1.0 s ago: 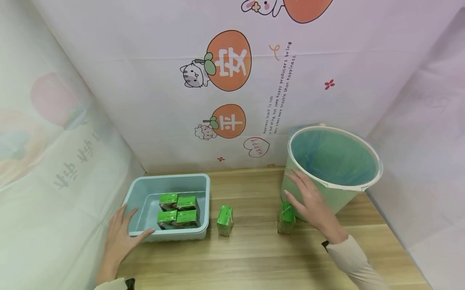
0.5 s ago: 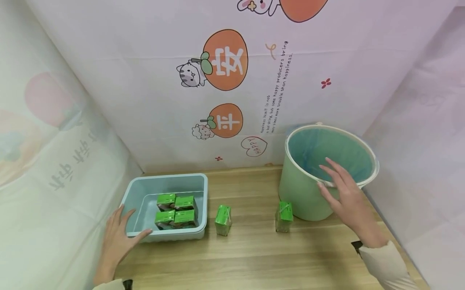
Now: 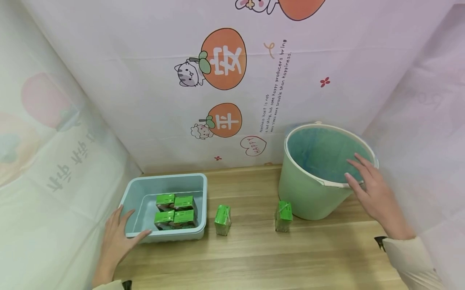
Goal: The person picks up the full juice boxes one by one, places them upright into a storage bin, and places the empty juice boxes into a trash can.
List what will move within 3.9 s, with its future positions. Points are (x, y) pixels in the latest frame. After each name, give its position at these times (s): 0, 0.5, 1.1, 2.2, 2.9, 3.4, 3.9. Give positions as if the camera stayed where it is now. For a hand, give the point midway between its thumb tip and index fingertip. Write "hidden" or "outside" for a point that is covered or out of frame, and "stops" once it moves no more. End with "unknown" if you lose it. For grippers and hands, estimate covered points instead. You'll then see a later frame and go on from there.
green juice box: (222, 220) (222, 220) (222, 220) (222, 220) (226, 222) (230, 221) (245, 206)
left hand: (147, 221) (146, 220) (156, 214) (235, 217) (235, 221) (238, 216) (256, 199)
right hand: (352, 167) (361, 162) (362, 162) unknown

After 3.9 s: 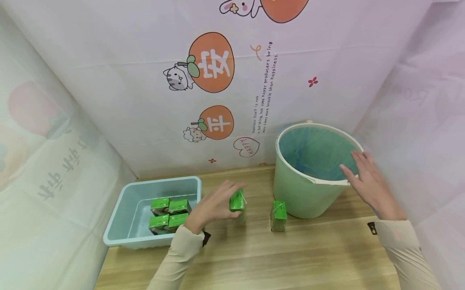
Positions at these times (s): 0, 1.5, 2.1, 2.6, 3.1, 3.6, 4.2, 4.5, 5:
green juice box: (278, 216) (278, 216) (278, 216) (278, 216) (278, 216) (278, 216) (279, 200) (286, 187) (300, 168)
left hand: (249, 199) (329, 126) (296, 157) (283, 195) (284, 208) (288, 211) (289, 195) (296, 181) (314, 158)

